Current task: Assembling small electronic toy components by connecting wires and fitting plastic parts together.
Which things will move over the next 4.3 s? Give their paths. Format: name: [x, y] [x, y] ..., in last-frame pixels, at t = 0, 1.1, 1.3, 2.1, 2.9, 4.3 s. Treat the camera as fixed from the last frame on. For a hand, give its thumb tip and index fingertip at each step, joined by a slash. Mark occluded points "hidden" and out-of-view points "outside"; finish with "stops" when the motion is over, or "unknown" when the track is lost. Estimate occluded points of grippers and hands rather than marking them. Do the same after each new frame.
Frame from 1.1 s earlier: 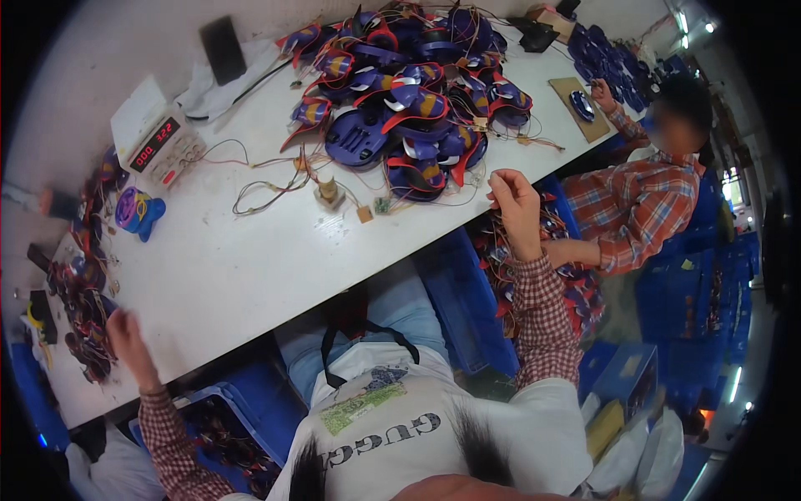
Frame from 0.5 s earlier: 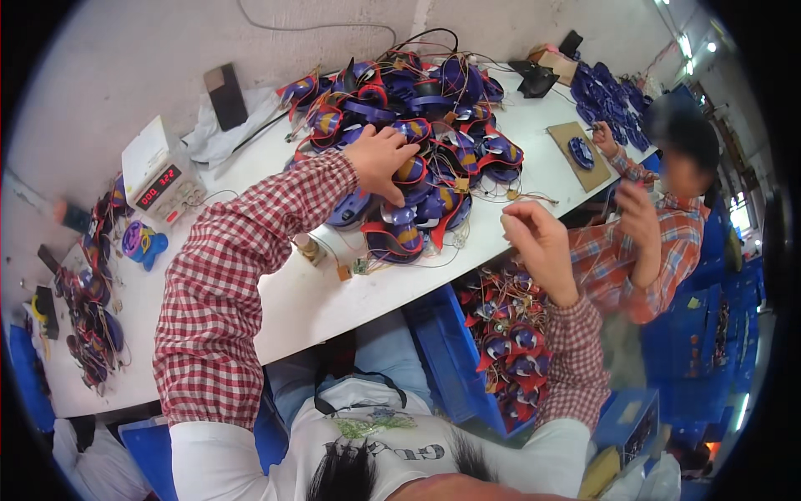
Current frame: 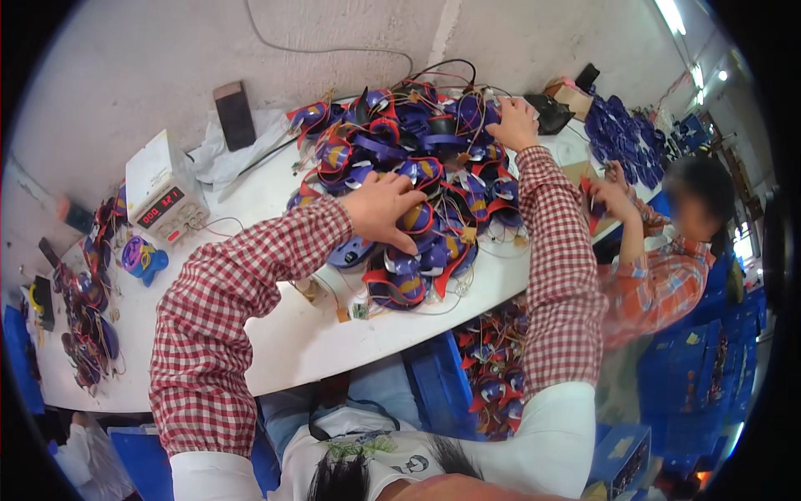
round purple toy base: [476, 113] outside outside hidden [274, 328] [265, 336]
black toy tail with red rim and wiring: hidden [468, 42] [403, 90] [160, 416] [153, 325] [153, 325]
beige battery test plug with handle: [307, 288] [307, 288] [307, 288] [307, 288] [307, 288] [272, 337]
left hand: [405, 250]/[420, 196] [433, 171]/[398, 111] [431, 136]/[365, 40] [116, 342]/[126, 340] [193, 360]/[178, 346] [250, 322]/[246, 321]
right hand: [490, 119]/[500, 105] outside outside unknown

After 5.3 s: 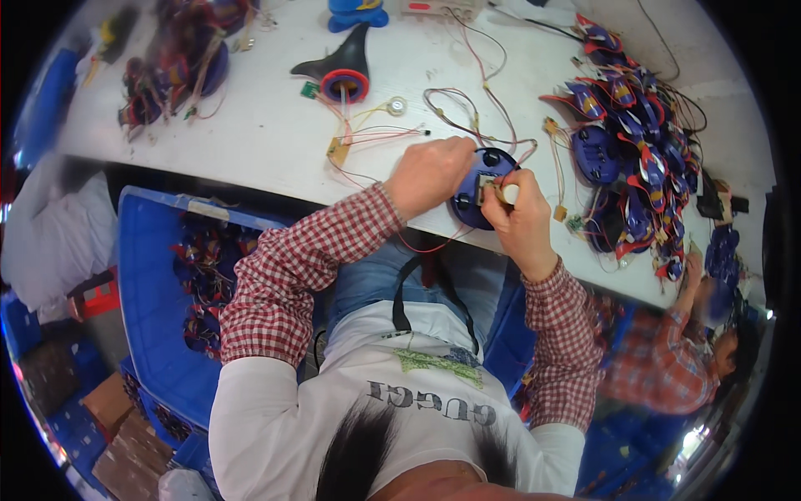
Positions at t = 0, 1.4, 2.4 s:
left hand: [472, 162]/[471, 153] [293, 141]/[277, 121] [302, 182]/[299, 166]
right hand: [491, 191]/[506, 180] [375, 154]/[378, 158] [379, 146]/[384, 144]

